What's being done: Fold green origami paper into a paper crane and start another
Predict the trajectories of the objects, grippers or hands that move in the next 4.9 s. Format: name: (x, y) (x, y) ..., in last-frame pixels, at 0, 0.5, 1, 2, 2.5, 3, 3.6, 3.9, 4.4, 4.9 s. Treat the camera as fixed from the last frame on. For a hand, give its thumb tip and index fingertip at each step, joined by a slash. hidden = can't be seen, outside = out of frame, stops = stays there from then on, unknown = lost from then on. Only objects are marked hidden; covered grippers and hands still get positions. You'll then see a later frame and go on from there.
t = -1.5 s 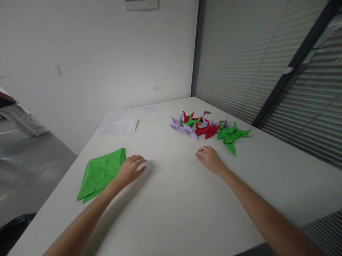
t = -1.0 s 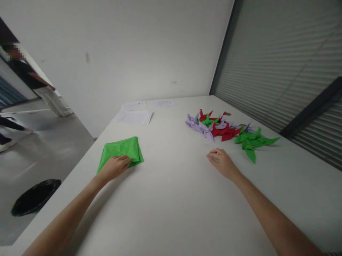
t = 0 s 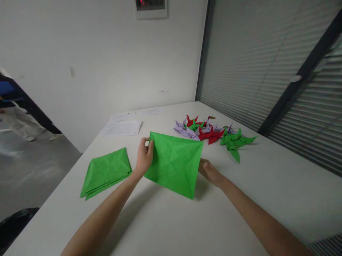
green square origami sheet: (174, 163) (181, 167) (180, 170) (185, 162) (183, 169) (185, 170) (184, 169) (183, 167) (182, 162) (183, 158)
left hand: (154, 140)/(151, 142) (163, 148)/(160, 149) (161, 149)/(159, 152) (168, 160)/(166, 159) (164, 154)/(163, 153) (161, 150)/(162, 155) (160, 151)/(161, 153) (162, 152)/(163, 153) (166, 157)/(164, 158) (166, 158)/(163, 162)
right hand: (203, 165)/(186, 162) (192, 162)/(191, 163) (193, 165)/(194, 170) (198, 157)/(199, 147) (195, 161)/(196, 160) (197, 161)/(197, 159) (197, 161)/(197, 159) (197, 160)/(197, 159) stops

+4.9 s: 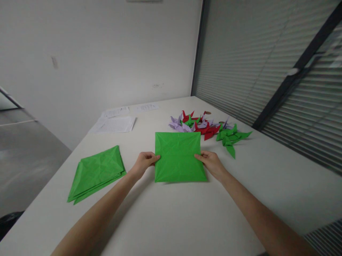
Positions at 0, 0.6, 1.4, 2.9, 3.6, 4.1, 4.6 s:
left hand: (161, 157)/(157, 161) (162, 156)/(161, 159) (159, 156)/(162, 154) (158, 154)/(159, 153) (158, 152)/(156, 155) (157, 152)/(156, 155) (156, 151)/(154, 144)
right hand: (194, 155)/(195, 157) (193, 156)/(193, 157) (199, 152)/(197, 151) (197, 153)/(195, 151) (198, 152)/(198, 154) (196, 153)/(196, 155) (197, 153)/(198, 143)

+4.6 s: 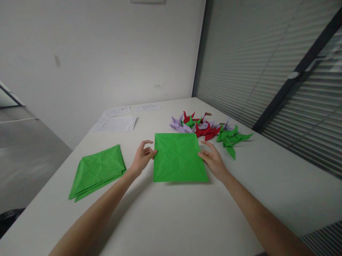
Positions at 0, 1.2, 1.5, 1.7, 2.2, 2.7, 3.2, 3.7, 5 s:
green square origami sheet: (178, 156) (178, 152) (178, 153) (177, 153) (182, 144) (183, 171) (184, 174) (187, 180) (181, 177)
left hand: (158, 151)/(155, 144) (160, 152)/(160, 158) (160, 152)/(160, 157) (160, 152)/(160, 157) (159, 152)/(159, 154) (160, 161)/(158, 161) (162, 157)/(160, 158) (164, 161)/(161, 163) (160, 155)/(158, 155)
right hand: (198, 153)/(199, 143) (197, 153)/(198, 155) (197, 153)/(197, 154) (197, 153)/(197, 155) (197, 154)/(198, 153) (198, 154)/(195, 151) (198, 153)/(197, 152) (201, 150)/(202, 151) (198, 152)/(198, 152)

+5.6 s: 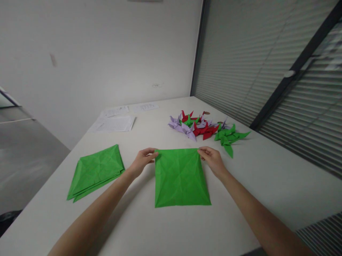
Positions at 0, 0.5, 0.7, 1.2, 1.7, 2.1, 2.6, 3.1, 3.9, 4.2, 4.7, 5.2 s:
green square origami sheet: (180, 175) (174, 162) (175, 163) (175, 160) (176, 158) (177, 156) (177, 155) (177, 155) (175, 158) (175, 157) (173, 156) (176, 170)
left hand: (159, 154)/(159, 153) (162, 158)/(162, 156) (161, 157)/(160, 155) (160, 156)/(158, 155) (158, 154)/(156, 154) (158, 153)/(156, 153) (157, 152)/(155, 152) (156, 155)/(156, 153) (156, 150)/(155, 146) (158, 154)/(156, 147) (157, 154)/(155, 151) (162, 166)/(164, 156)
right hand: (197, 150)/(198, 151) (192, 155)/(191, 155) (191, 156)/(193, 157) (190, 159)/(189, 158) (191, 156)/(192, 156) (192, 155)/(192, 155) (193, 154)/(194, 153) (195, 154)/(192, 151) (195, 157)/(195, 160) (194, 156)/(194, 158) (192, 157)/(189, 151) (191, 160)/(187, 157)

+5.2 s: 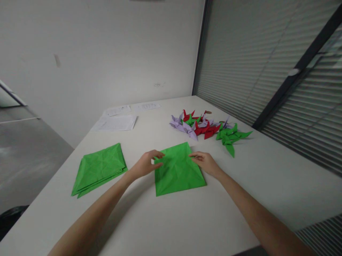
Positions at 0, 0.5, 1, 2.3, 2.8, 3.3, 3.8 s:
green square origami sheet: (177, 169) (176, 165) (179, 160) (180, 155) (179, 161) (176, 160) (176, 159)
left hand: (163, 164)/(166, 155) (174, 194)/(177, 169) (170, 196)/(176, 164) (161, 154)/(156, 147) (163, 154)/(163, 154) (159, 150)/(159, 151) (157, 149)/(157, 150)
right hand: (192, 159)/(188, 156) (193, 169)/(189, 166) (199, 162)/(195, 162) (196, 152)/(198, 155) (193, 153)/(193, 150) (194, 153)/(194, 153) (197, 151)/(195, 150)

